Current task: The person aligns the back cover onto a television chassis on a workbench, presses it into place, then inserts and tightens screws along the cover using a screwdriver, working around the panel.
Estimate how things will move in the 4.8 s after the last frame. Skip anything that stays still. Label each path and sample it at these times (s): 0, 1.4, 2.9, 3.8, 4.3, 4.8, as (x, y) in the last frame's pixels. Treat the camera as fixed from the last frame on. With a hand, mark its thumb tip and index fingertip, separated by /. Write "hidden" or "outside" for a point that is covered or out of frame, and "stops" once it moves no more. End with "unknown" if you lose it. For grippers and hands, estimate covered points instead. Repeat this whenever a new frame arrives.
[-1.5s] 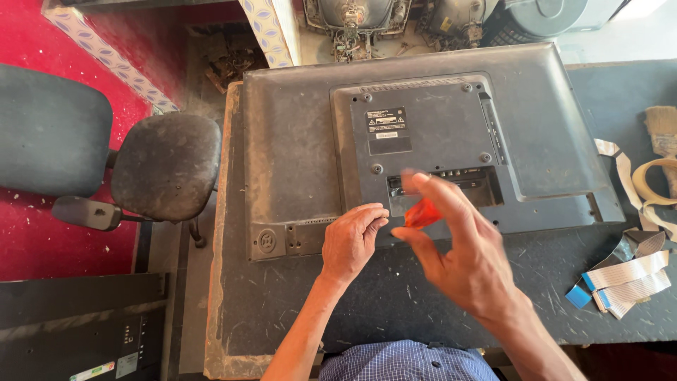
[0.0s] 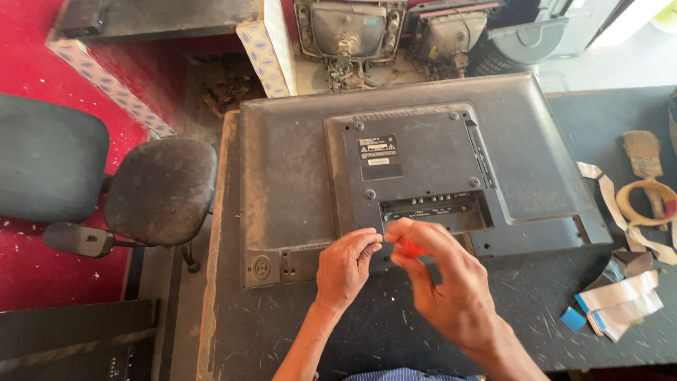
orange-handled screwdriver: (408, 247) (404, 243) (506, 245) (661, 242) (671, 224) (620, 225)
small metal screw: hidden hidden (380, 242) (460, 239) (470, 239) (540, 234)
left hand: (378, 243)/(376, 235) (378, 243)/(376, 234) (367, 244)/(373, 239) (451, 241)/(457, 237) (464, 240)/(470, 235) (466, 264)/(484, 246)
right hand: (395, 254)/(405, 217) (396, 254)/(399, 220) (498, 243)/(592, 226) (668, 242)/(669, 234) (645, 229)/outside (591, 238)/outside

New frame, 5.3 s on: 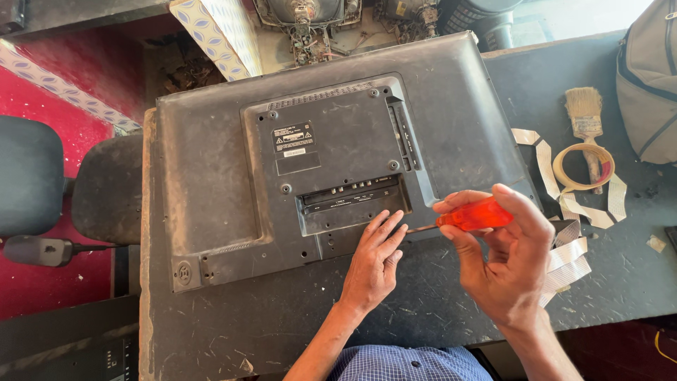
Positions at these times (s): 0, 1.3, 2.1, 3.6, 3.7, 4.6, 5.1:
orange-handled screwdriver: (463, 218) (442, 222) (438, 221) stops
left hand: (398, 253)/(406, 227) (418, 245)/(411, 206) (411, 247)/(410, 203) stops
right hand: (447, 228)/(496, 189) (425, 232)/(451, 182) (423, 228)/(444, 181) (420, 233)/(434, 190) (420, 232)/(432, 191) (418, 237)/(433, 191) (426, 227)/(436, 188)

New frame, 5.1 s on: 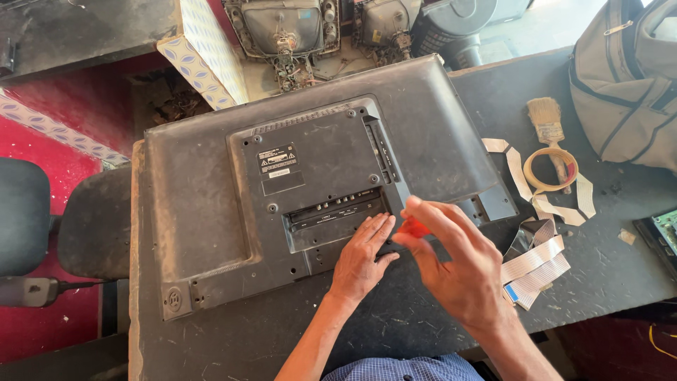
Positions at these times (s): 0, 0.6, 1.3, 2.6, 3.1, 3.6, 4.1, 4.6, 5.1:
orange-handled screwdriver: (411, 228) (412, 227) (412, 223) (410, 232) (660, 210) (618, 197) (519, 226) (432, 268) (500, 296)
small metal screw: hidden hidden hidden hidden hidden hidden hidden (401, 270) (374, 296)
left hand: (397, 258)/(392, 216) (398, 258)/(392, 215) (399, 258)/(394, 215) (383, 259)/(389, 221) (384, 262)/(379, 222) (375, 271)/(371, 230) (406, 271)/(406, 242) (393, 274)/(397, 264) (369, 285)/(371, 281)
right hand: (405, 234)/(409, 196) (403, 236)/(411, 199) (406, 237)/(419, 199) (398, 246)/(395, 225) (620, 207)/(628, 193) (602, 181)/(617, 197) (496, 231)/(500, 231) (417, 277)/(423, 257) (487, 284)/(504, 266)

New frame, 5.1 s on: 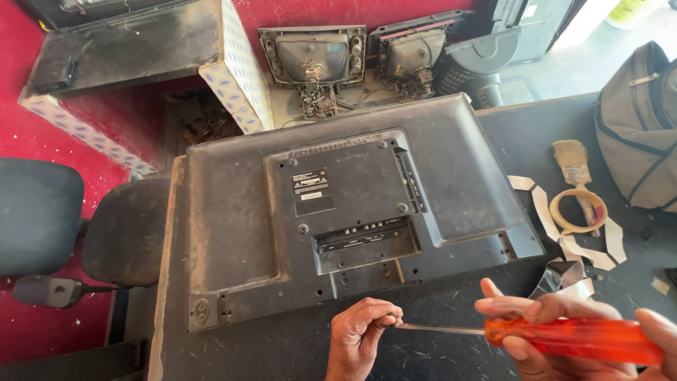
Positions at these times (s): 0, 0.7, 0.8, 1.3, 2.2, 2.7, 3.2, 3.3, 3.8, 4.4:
orange-handled screwdriver: (534, 336) (510, 320) (508, 318) (474, 283) (418, 193) (403, 195) (394, 196) (390, 196) (381, 196) (369, 198)
small metal screw: (398, 325) (369, 304) (370, 301) (371, 280) (349, 203) (345, 204) (342, 204) (340, 204) (338, 207) hidden
left hand: (393, 313)/(395, 310) (367, 304)/(370, 300) (368, 302)/(371, 297) (371, 282)/(372, 273) (360, 240)/(352, 207) (359, 241)/(352, 208) unknown
right hand: (520, 322)/(538, 305) (526, 297)/(487, 289) (530, 294)/(486, 297) (458, 277)/(468, 240) (417, 202)/(451, 156) (401, 203)/(433, 160) (391, 205)/(419, 163) (387, 206)/(413, 163) (380, 208)/(397, 167) (373, 205)/(371, 169)

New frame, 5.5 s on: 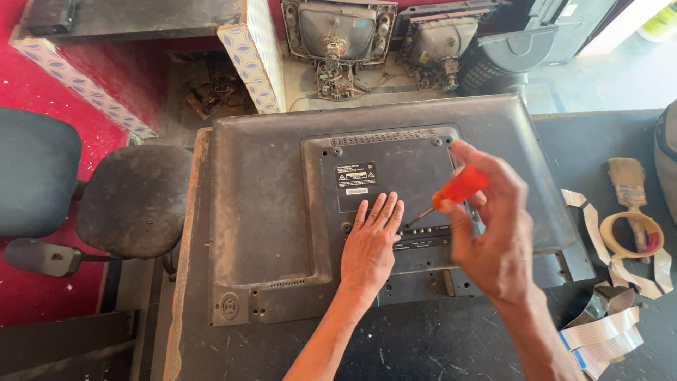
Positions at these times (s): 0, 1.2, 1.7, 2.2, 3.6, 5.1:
orange-handled screwdriver: (447, 197) (446, 196) (449, 193) (445, 196) (455, 193) outside
left hand: (396, 234)/(401, 201) (396, 232)/(401, 200) (396, 231)/(400, 199) (395, 231)/(400, 200) (399, 229)/(401, 192) (369, 235)/(367, 198)
right hand: (435, 203)/(475, 153) (429, 198)/(460, 144) (431, 194)/(466, 140) (429, 198)/(461, 148) (447, 193)/(486, 156) (676, 258)/outside

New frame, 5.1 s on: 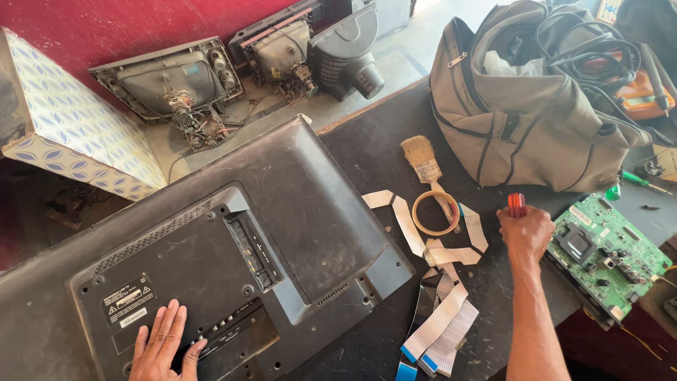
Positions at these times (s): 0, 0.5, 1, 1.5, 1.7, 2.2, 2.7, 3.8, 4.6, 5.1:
orange-handled screwdriver: (516, 206) (533, 207) (528, 210) (385, 285) (295, 346) (257, 369) outside (71, 355) (133, 264) (142, 261)
small metal screw: hidden hidden hidden hidden hidden hidden (199, 347) (167, 305) (78, 291) (92, 288)
left hand: (208, 329)/(187, 292) (210, 327)/(188, 288) (222, 311)/(196, 270) (270, 327)/(279, 299) (264, 338)/(295, 318) (203, 357)/(224, 336) (187, 353)/(195, 345) (163, 322)/(177, 300) (208, 326)/(212, 307) (224, 329)/(230, 305)
right hand: (497, 203)/(505, 214) (508, 199)/(512, 209) (508, 201)/(513, 210) (374, 292)/(389, 292) (288, 348)/(300, 342) (248, 380)/(242, 317) (192, 375)/(237, 364) (93, 339)/(55, 326) (123, 257)/(132, 224) (136, 254)/(137, 223)

